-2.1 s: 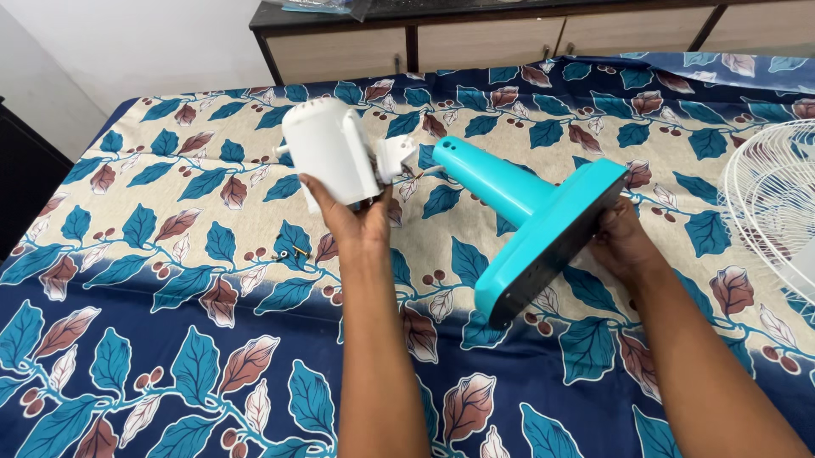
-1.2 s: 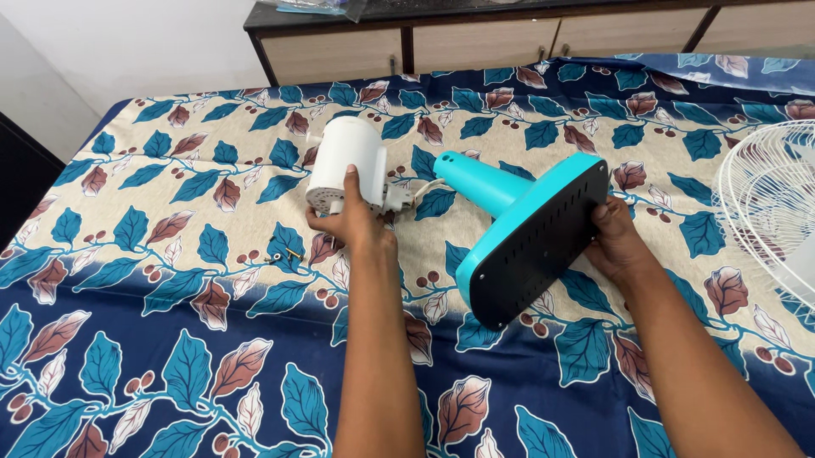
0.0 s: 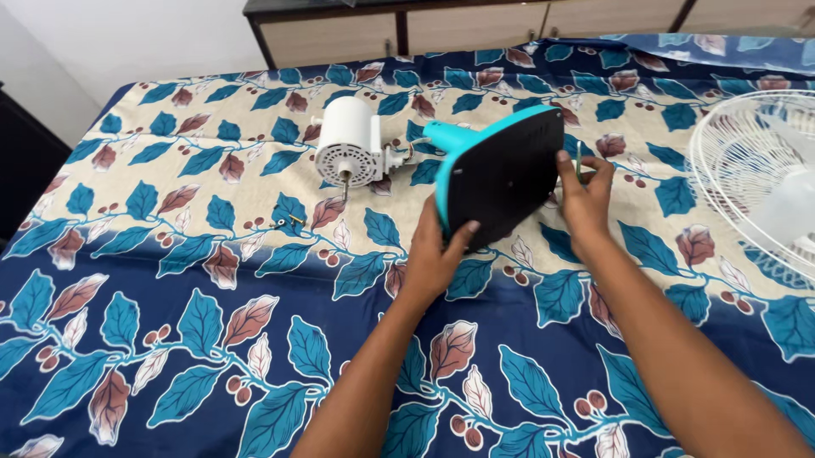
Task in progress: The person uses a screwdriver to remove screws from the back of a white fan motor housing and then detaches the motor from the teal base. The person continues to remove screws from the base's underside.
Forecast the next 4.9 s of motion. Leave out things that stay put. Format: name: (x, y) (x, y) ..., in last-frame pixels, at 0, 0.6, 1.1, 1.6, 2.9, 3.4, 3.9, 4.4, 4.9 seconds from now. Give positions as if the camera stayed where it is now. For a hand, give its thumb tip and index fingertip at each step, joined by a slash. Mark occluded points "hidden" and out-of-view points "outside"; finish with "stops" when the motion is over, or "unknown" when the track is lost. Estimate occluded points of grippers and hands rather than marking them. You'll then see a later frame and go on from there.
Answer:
teal fan base with black underside: (497, 176) (445, 144) (461, 146) (459, 154) (471, 150) (471, 149) (474, 152) (479, 156) (480, 156)
green screwdriver: (578, 160) (536, 236) (495, 244) (494, 238) (489, 236) (489, 240) (492, 242) (490, 241) (489, 235)
left hand: (474, 222)/(442, 183) (429, 206)/(408, 187) (441, 207)/(413, 184) (442, 210)/(412, 189) (447, 211)/(421, 185) stops
right hand: (563, 161)/(575, 164) (525, 235)/(517, 223) (486, 248)/(479, 238) (488, 244)/(479, 225) (489, 244)/(479, 228) (486, 239)/(480, 234) (489, 239)/(485, 239) (489, 247)/(484, 234) (491, 246)/(480, 230)

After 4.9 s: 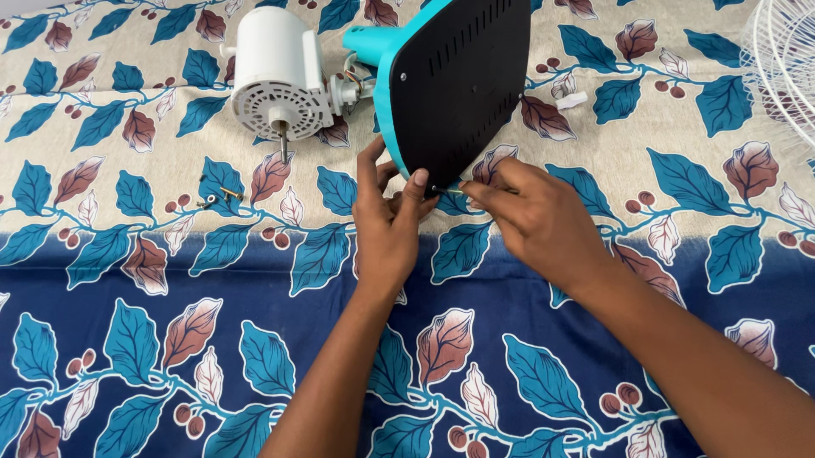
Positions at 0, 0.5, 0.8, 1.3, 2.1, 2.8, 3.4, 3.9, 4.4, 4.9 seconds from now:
right hand: (478, 208)/(462, 190) (472, 209)/(476, 205) (479, 207)/(475, 196) (485, 213)/(468, 190) (480, 210)/(463, 193) (471, 211)/(465, 196) (467, 207)/(471, 202) (469, 210)/(470, 199) stops

